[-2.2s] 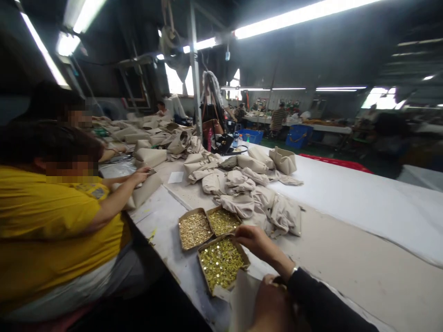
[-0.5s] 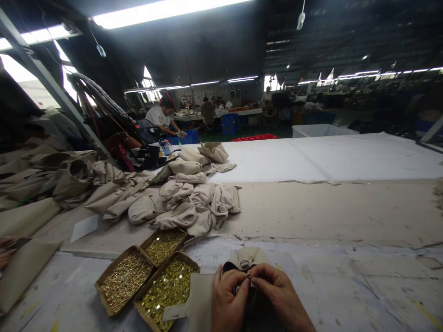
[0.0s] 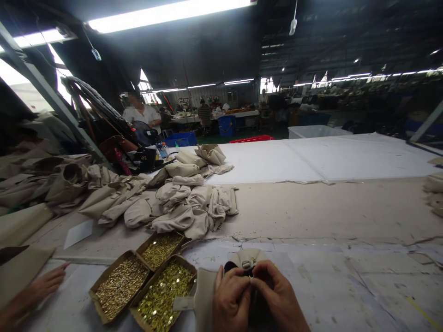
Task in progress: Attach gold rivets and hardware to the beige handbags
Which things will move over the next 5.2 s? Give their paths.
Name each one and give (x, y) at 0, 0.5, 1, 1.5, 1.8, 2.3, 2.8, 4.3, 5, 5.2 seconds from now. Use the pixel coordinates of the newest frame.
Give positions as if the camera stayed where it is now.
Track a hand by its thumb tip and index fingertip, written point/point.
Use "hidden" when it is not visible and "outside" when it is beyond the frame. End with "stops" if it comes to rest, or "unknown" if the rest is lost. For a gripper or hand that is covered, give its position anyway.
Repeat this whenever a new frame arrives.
beige handbag: (241, 297) (243, 299) (249, 294) (255, 297) (252, 304) (236, 312) (237, 322) (236, 319) (240, 320) (240, 321)
left hand: (246, 291)/(253, 285) (234, 285)/(245, 261) (244, 255)/(249, 250) (251, 256)/(260, 249) (249, 255)/(249, 255) (236, 260)/(234, 262) (233, 262)/(227, 266) (233, 264)/(232, 267) stops
right hand: (251, 279)/(253, 280) (256, 280)/(257, 282) (261, 275)/(263, 274) (264, 270)/(265, 270) (259, 276)/(257, 276) (243, 272)/(241, 275) (235, 278)/(233, 277) (237, 274)/(238, 274) (236, 275)/(241, 269) (237, 275)/(242, 269)

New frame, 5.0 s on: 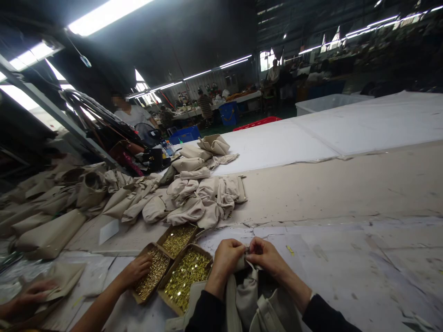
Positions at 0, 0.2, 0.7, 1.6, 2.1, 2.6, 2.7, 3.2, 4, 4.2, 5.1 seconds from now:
beige handbag: (255, 299) (255, 299) (255, 301) (257, 303) (257, 306) (258, 307) (258, 308) (259, 308) (260, 305) (259, 305) (258, 309)
left hand: (243, 250)/(244, 251) (243, 250)/(245, 252) (243, 250)/(244, 252) (245, 246)/(243, 250) (246, 248)/(244, 251) (245, 248)/(245, 252) (245, 248)/(245, 251) (245, 248)/(245, 251) (244, 243)/(244, 246) (244, 241)/(244, 244) (243, 240)/(242, 242)
right hand: (247, 259)/(253, 253) (248, 259)/(253, 253) (248, 260)/(252, 254) (248, 255)/(252, 258) (250, 258)/(255, 263) (251, 258)/(255, 262) (251, 257)/(254, 261) (252, 258)/(254, 260) (248, 256)/(260, 271) (246, 253)/(256, 266) (242, 253)/(249, 262)

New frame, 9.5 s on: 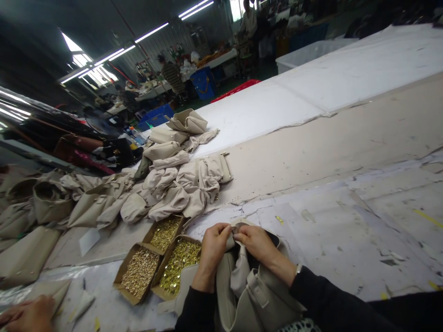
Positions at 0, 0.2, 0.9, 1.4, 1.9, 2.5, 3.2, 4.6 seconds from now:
left hand: (231, 228)/(233, 230) (231, 228)/(232, 229) (231, 227)/(232, 229) (235, 235)/(231, 229) (232, 228)/(229, 229) (229, 238)/(228, 231) (229, 240)/(230, 230) (236, 236)/(230, 226)
right hand: (236, 236)/(242, 245) (236, 236)/(240, 244) (236, 233)/(237, 239) (238, 233)/(237, 239) (234, 235)/(236, 241) (234, 236)/(234, 239) (234, 231)/(231, 230) (233, 227)/(239, 229)

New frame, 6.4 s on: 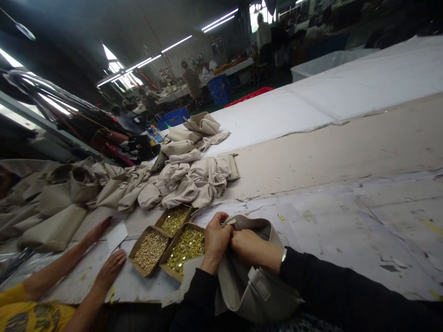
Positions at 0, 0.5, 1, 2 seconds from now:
left hand: (228, 227)/(230, 219) (230, 225)/(231, 217) (234, 222)/(233, 217) (235, 221)/(232, 218)

